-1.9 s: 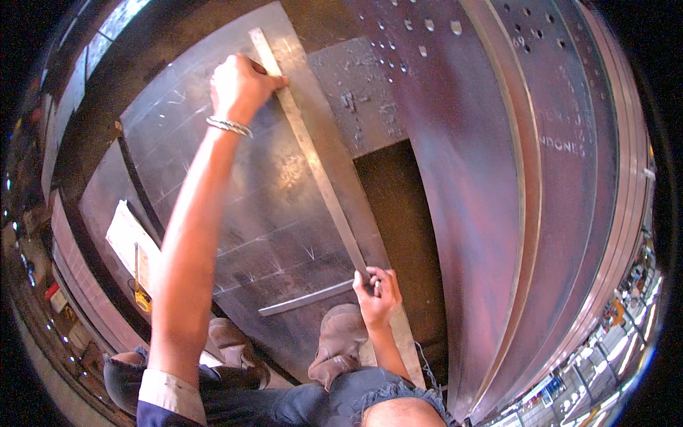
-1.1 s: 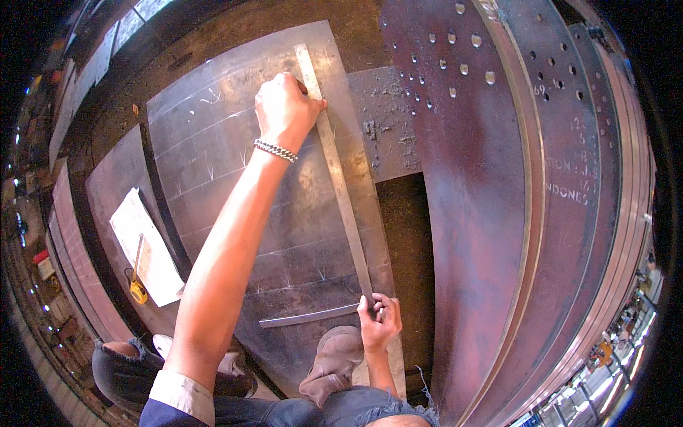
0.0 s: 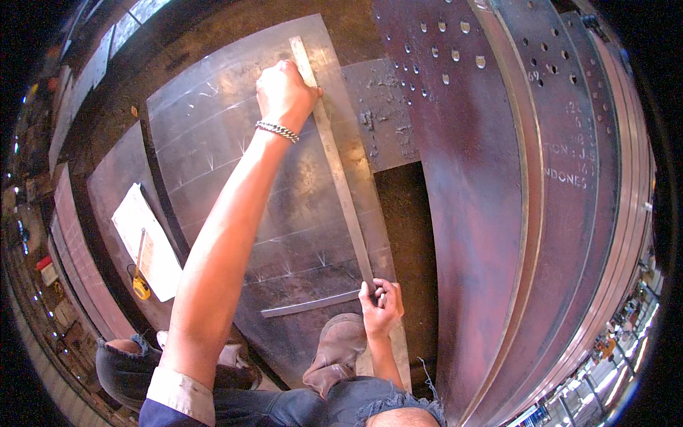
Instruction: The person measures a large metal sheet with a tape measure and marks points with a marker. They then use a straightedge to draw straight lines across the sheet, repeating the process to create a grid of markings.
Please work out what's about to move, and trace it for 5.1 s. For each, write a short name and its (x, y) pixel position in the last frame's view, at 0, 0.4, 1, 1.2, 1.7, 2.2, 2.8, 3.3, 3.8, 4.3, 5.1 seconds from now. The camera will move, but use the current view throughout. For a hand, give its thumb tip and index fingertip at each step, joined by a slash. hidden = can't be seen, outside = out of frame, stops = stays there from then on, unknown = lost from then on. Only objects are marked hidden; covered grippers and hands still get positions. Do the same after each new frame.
L-shaped steel square ruler: (335, 165) (335, 168) (338, 179) (339, 181) (337, 170) (337, 175) (339, 177) (339, 173) (342, 181) (343, 185) (341, 170)
small chalk marker stick: (379, 291) (378, 292) (377, 289) (377, 290) (378, 289) (379, 292) (384, 287) (363, 150) (329, 105) (358, 186) (392, 297)
left hand: (320, 91)/(296, 83) (319, 89)/(299, 86) (323, 158)/(309, 99) (324, 169)/(312, 96) (330, 173)/(311, 94) (327, 172)/(310, 94) (329, 173)/(311, 95) (330, 175)/(310, 96) (326, 173)/(313, 98) (325, 167)/(315, 95) (333, 166)/(311, 89)
right hand: (363, 284)/(375, 281) (362, 285)/(374, 282) (361, 282)/(373, 280) (361, 281)/(373, 280) (363, 281)/(373, 280) (362, 285)/(375, 283) (373, 284)/(383, 276) (364, 149)/(378, 149) (330, 109)/(337, 108) (345, 152)/(344, 141) (400, 281)/(400, 286)

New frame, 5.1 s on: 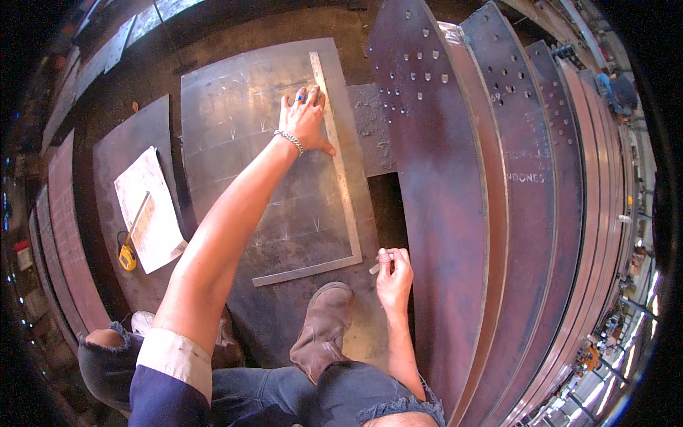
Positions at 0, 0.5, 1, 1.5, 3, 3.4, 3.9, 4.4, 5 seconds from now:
L-shaped steel square ruler: (336, 158) (334, 160) (329, 160) (327, 156) (318, 161) (299, 165) (297, 166) (297, 167) (298, 158)
small chalk marker stick: (377, 267) (353, 260) (342, 250) (339, 249) (334, 257) (328, 258) stops
left hand: (330, 154)/(320, 93) (285, 116)/(273, 94) (246, 95)/(235, 78) (190, 43)/(190, 15) (323, 95)/(309, 88) (288, 95)/(271, 84) (284, 91)/(264, 87) (286, 90)/(258, 79) (295, 92)/(269, 83)
right hand: (383, 250)/(383, 258) (343, 256)/(354, 255) (327, 247)/(340, 241) (326, 246)/(340, 240) (324, 254)/(336, 246) (316, 255)/(328, 248) stops

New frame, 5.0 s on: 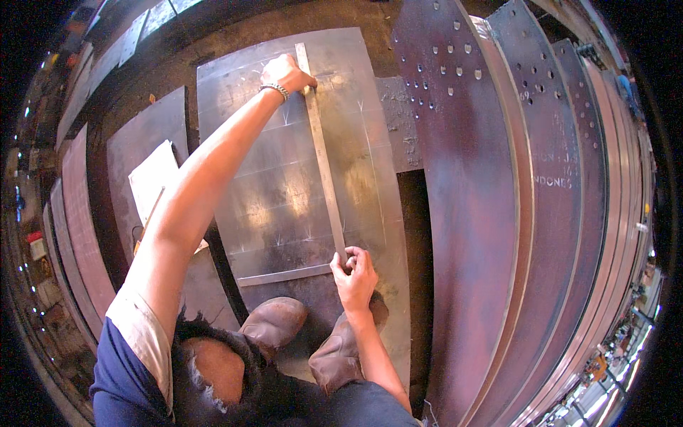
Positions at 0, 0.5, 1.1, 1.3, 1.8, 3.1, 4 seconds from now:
left hand: (317, 83)/(290, 74) (310, 88)/(292, 85) (312, 92)/(292, 89) (312, 87)/(290, 85) (309, 84)/(289, 81) (312, 83)/(296, 87) (309, 84)/(294, 84)

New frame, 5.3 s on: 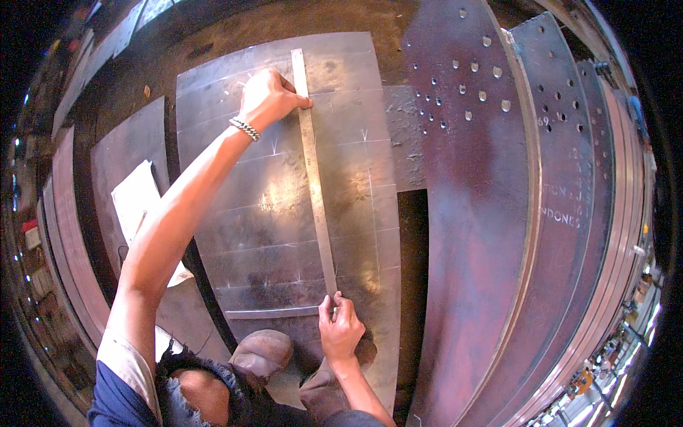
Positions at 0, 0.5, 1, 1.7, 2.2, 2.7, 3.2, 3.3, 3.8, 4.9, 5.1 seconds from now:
L-shaped steel square ruler: (313, 176) (312, 177) (313, 183) (317, 185) (315, 182) (317, 183) (320, 181) (320, 181) (318, 181) (325, 188) (318, 180)
small chalk marker stick: (335, 312) (334, 311) (335, 308) (336, 307) (336, 307) (342, 305) (375, 284) (362, 295) (371, 272) hidden hidden
left hand: (310, 105)/(291, 101) (309, 105)/(283, 97) (309, 101)/(290, 93) (300, 163)/(299, 101) (307, 169)/(298, 97) (310, 170)/(300, 94) (312, 171)/(302, 97) unknown
right hand: (329, 298)/(336, 300) (328, 298)/(335, 299) (328, 297)/(336, 299) (329, 295)/(337, 297) (329, 294)/(337, 296) (336, 293)/(343, 292) (365, 283)/(366, 281) (349, 287)/(357, 287) (361, 271)/(362, 268) (322, 145)/(323, 146) (333, 232)/(334, 230)

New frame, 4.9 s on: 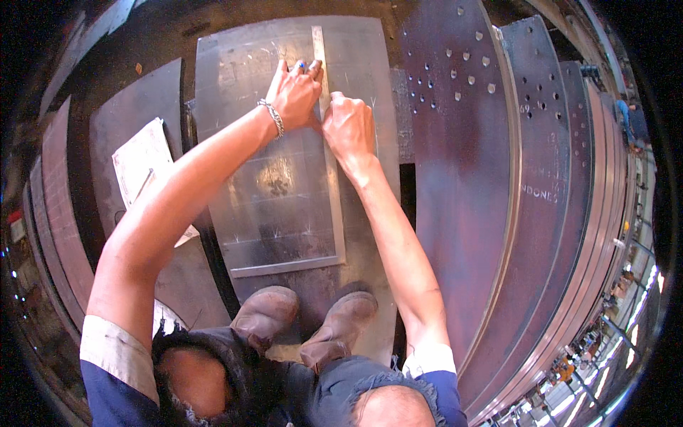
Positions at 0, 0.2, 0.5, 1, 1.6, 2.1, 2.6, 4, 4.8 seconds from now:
L-shaped steel square ruler: (330, 149) (324, 142) (327, 141) (328, 142) (315, 144) (319, 139) (317, 144) (259, 149) (264, 151)
small chalk marker stick: hidden hidden (363, 232) (348, 238) (331, 245) (460, 329) hidden (287, 257) (289, 260)
left hand: (310, 124)/(315, 69) (317, 134)/(312, 67) (322, 136)/(315, 68) (311, 108)/(309, 62) (279, 102)/(274, 86) (329, 105)/(320, 90) (320, 87)/(312, 70) (262, 80)/(237, 71) (265, 79)/(242, 67)
right hand: (333, 108)/(332, 110) (339, 185)/(340, 184) (360, 233)/(361, 231) (338, 245)/(352, 242) (323, 241)/(335, 241) (444, 313)/(453, 322) (316, 248)/(333, 252) (273, 250)/(286, 254) (274, 251)/(287, 254)

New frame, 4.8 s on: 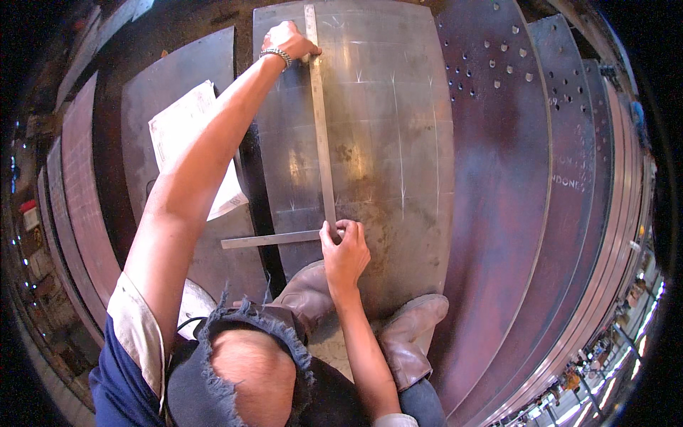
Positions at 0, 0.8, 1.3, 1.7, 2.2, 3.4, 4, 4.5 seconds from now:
L-shaped steel square ruler: (320, 120) (320, 119) (320, 119) (320, 119) (320, 119) (318, 108) stops
left hand: (319, 52)/(294, 41) (319, 51)/(292, 37) (319, 50)/(292, 38) (319, 51)/(292, 37) (319, 49)/(291, 43) (318, 56)/(300, 54) stops

